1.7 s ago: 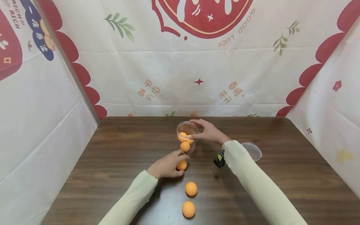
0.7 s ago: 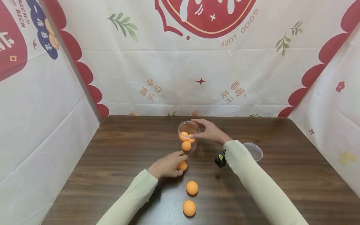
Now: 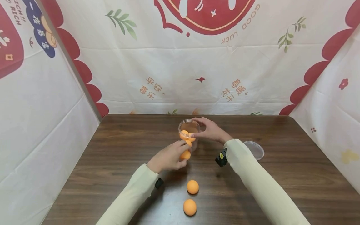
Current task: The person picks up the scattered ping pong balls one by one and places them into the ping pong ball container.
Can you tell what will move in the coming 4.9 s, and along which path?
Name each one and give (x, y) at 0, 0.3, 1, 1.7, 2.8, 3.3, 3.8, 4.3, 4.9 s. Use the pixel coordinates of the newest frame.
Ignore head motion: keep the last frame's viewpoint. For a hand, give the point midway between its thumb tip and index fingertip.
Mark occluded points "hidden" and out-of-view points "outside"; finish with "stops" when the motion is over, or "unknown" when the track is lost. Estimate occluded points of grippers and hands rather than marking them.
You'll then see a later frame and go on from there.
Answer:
orange ping pong ball: (185, 155) (187, 148) (190, 131) (190, 123) (190, 126) hidden hidden hidden hidden
left hand: (193, 156) (195, 148) (198, 131) (199, 123) (199, 126) (198, 126) (198, 126) (196, 128) (194, 134)

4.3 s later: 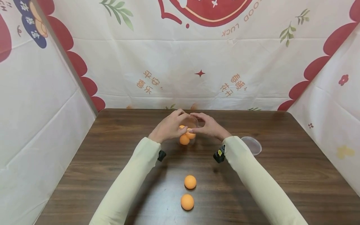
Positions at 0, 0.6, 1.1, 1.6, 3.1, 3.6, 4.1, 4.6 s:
orange ping pong ball: (190, 182) (190, 182) (190, 182) (190, 182) (191, 182) (189, 173) (189, 158) (187, 141)
left hand: (194, 123) (193, 130) (196, 148) (205, 169) (200, 186) (200, 175) (197, 160) (197, 142)

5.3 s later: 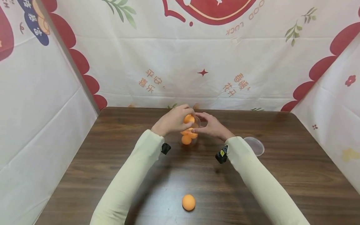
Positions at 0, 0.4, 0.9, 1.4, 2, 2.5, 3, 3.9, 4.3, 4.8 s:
left hand: (198, 121) (200, 120) (201, 124) (201, 125) (200, 124) (200, 125) (198, 129) (197, 149) (201, 164) (206, 191)

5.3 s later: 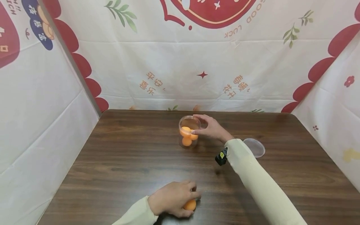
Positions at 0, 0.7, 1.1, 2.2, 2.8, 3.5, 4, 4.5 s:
orange ping pong ball: (190, 204) (188, 196) (183, 170) (173, 128) (185, 121) (193, 122) (192, 125) (191, 124)
left hand: (202, 206) (197, 198) (192, 172) (182, 130) (194, 121) (202, 124) stops

